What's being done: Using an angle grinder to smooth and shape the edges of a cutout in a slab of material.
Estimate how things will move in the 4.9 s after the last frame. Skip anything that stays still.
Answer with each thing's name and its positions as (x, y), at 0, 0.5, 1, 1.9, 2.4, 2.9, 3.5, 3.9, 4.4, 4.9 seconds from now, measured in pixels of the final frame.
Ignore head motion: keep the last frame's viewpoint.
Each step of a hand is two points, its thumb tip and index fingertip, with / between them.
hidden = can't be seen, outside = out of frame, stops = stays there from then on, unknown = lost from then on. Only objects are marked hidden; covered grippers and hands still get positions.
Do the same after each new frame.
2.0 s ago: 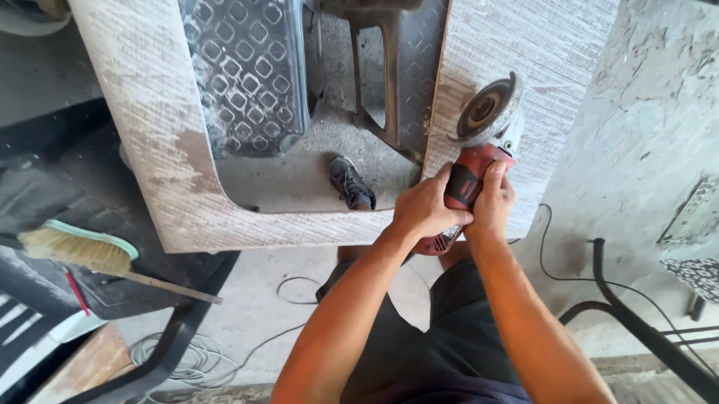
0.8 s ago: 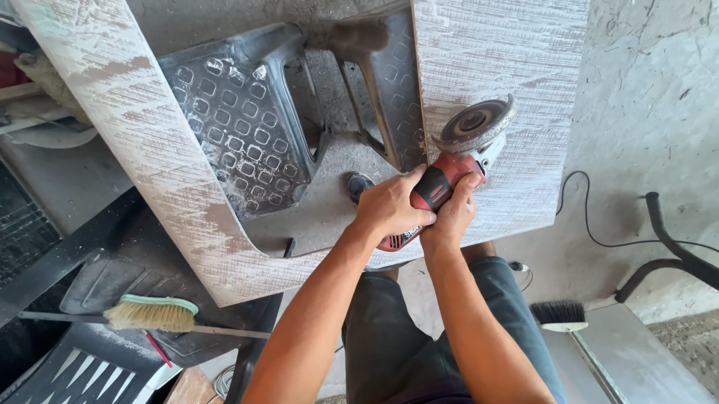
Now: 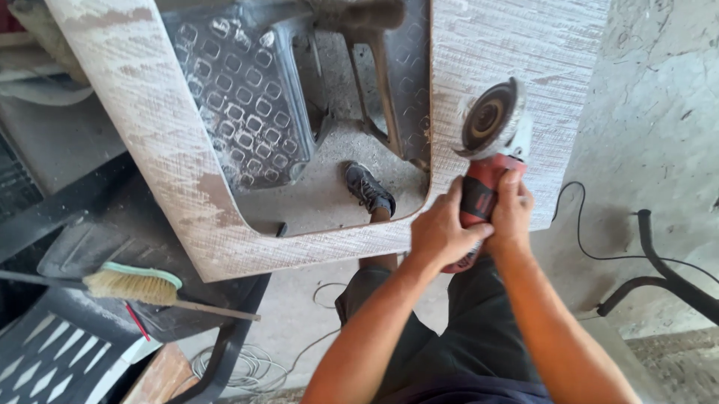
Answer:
red angle grinder: (488, 168) (497, 165) (517, 175) (517, 170) (504, 161) (492, 160) (497, 157) (507, 158) (523, 151) (545, 136)
left hand: (491, 227)/(460, 179) (505, 224)/(469, 177) (524, 257)/(487, 192) (540, 247)/(494, 187) (513, 243)/(478, 179) (489, 239)/(463, 177) (501, 238)/(471, 176) (522, 237)/(482, 177) (567, 226)/(508, 173) (610, 182)/(540, 151)
right hand: (511, 169)/(495, 186) (523, 162)/(506, 179) (545, 184)/(526, 195) (543, 156)/(530, 173) (529, 158)/(511, 174) (515, 161)/(500, 175) (518, 156)/(506, 172) (526, 152)/(519, 169) (538, 134)/(540, 144) (554, 122)/(556, 116)

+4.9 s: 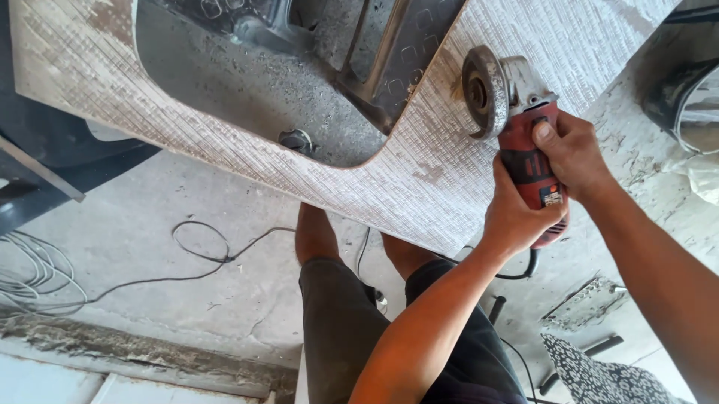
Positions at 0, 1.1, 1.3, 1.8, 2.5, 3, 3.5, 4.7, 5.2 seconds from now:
red angle grinder: (520, 138) (510, 137) (504, 139) (486, 134) (466, 132) (445, 120) (452, 139) (534, 145) (536, 138)
left hand: (564, 201)/(508, 150) (545, 213)/(495, 149) (531, 213)/(487, 150) (486, 214)/(459, 139) (432, 208)/(433, 128) (386, 177)/(415, 108) (420, 209)/(424, 133) (577, 216)/(517, 156) (594, 194)/(523, 146)
right hand: (536, 127)/(531, 134) (524, 126)/(520, 139) (521, 128)/(513, 143) (506, 134)/(491, 151) (485, 142)/(463, 154) (460, 146)/(433, 146) (468, 155)/(450, 165) (546, 133)/(537, 133) (545, 128)/(537, 120)

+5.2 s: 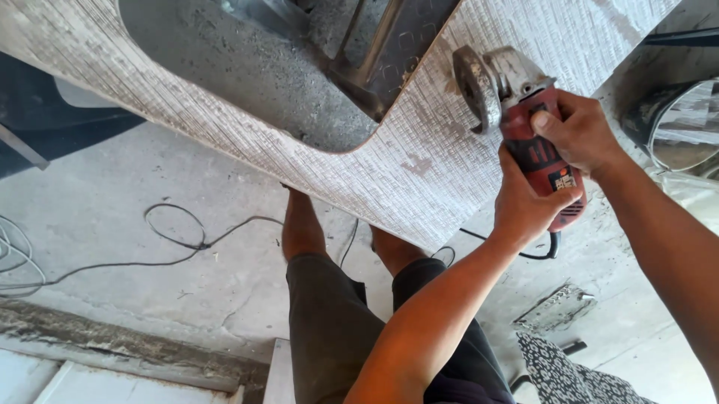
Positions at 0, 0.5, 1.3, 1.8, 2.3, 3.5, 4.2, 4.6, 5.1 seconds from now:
red angle grinder: (525, 130) (522, 127) (487, 134) (461, 128) (441, 109) (436, 107) (486, 149) (499, 139) (499, 132)
left hand: (579, 187)/(512, 137) (571, 190)/(506, 135) (506, 218)/(463, 148) (450, 210)/(429, 135) (393, 176)/(405, 105) (389, 169)/(403, 100) (495, 221)/(459, 153) (524, 211)/(478, 153) (532, 194)/(476, 140)
right hand: (535, 119)/(526, 115) (530, 115)/(522, 113) (507, 124)/(497, 136) (487, 131)/(469, 147) (463, 127)/(437, 134) (455, 132)/(430, 139) (508, 148)/(496, 155) (520, 134)/(512, 150) (511, 120)/(506, 132)

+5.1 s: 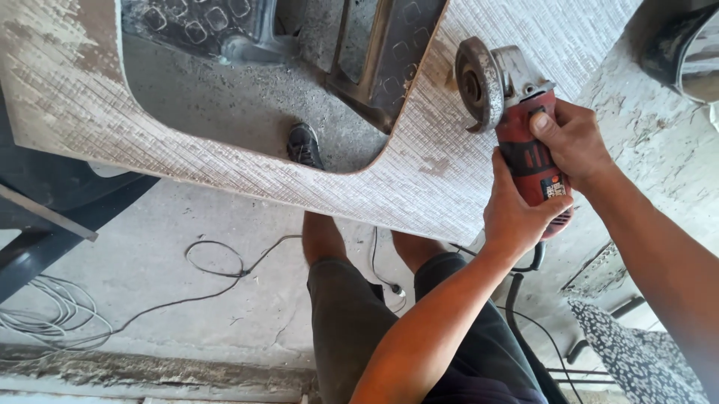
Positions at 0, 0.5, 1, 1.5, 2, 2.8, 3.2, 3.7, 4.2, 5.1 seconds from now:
red angle grinder: (521, 132) (514, 126) (500, 126) (484, 126) (493, 128) (505, 127) (511, 127) (502, 127) (489, 133) (462, 121)
left hand: (569, 196)/(498, 144) (554, 200)/(494, 143) (531, 209)/(474, 141) (493, 213)/(455, 139) (514, 212)/(465, 140) (541, 202)/(481, 144) (551, 200)/(491, 143) (534, 208)/(481, 146) (496, 219)/(456, 147) (438, 201)/(425, 123)
right hand: (532, 118)/(527, 126) (529, 115)/(525, 128) (515, 114)/(508, 133) (506, 124)/(492, 143) (512, 122)/(505, 139) (524, 116)/(523, 134) (527, 117)/(529, 134) (522, 118)/(516, 136) (511, 129)/(495, 151) (486, 136)/(461, 149)

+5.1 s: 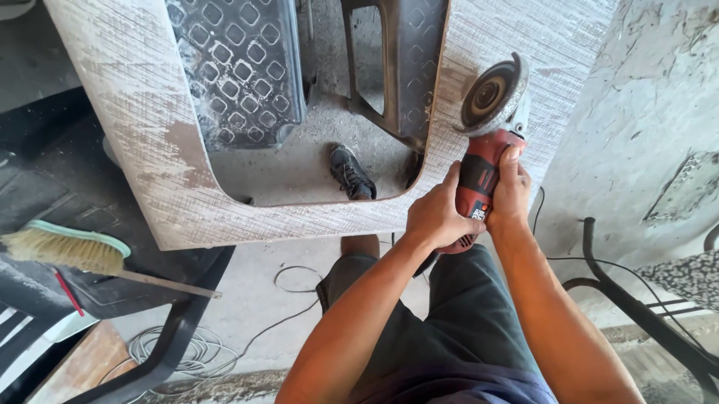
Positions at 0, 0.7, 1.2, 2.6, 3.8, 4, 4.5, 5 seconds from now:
red angle grinder: (488, 149) (489, 151) (499, 151) (549, 141) (517, 147) (512, 146) (502, 147) (490, 150)
left hand: (486, 229)/(457, 162) (490, 229)/(460, 164) (518, 229)/(476, 166) (611, 191)/(539, 155) (556, 222)/(498, 169) (545, 222)/(492, 167) (523, 228)/(478, 168) (501, 232)/(464, 168)
right hand: (512, 151)/(493, 164) (514, 148)/(497, 160) (520, 143)/(510, 161) (554, 126)/(559, 127) (535, 131)/(529, 143) (532, 134)/(525, 148) (524, 139)/(514, 154) (515, 144)/(499, 160)

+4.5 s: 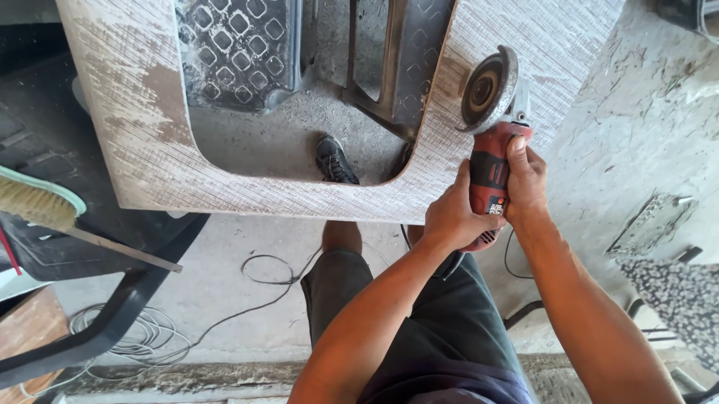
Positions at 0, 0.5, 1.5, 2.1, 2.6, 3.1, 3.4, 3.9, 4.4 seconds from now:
red angle grinder: (493, 143) (482, 141) (489, 151) (537, 137) (532, 127) (531, 130) (530, 131) (524, 131) (518, 132)
left hand: (506, 221)/(468, 159) (484, 222)/(455, 156) (488, 231)/(458, 165) (588, 197)/(519, 155) (588, 178)/(515, 144) (587, 181)/(516, 146) (584, 182)/(515, 147) (575, 188)/(508, 148) (559, 195)/(501, 151)
right hand: (515, 139)/(503, 155) (507, 140)/(488, 156) (515, 155)/(494, 170) (554, 127)/(562, 137) (543, 116)/(556, 125) (543, 119)/(549, 124) (542, 120)/(545, 125) (538, 121)/(543, 128) (534, 124)/(530, 130)

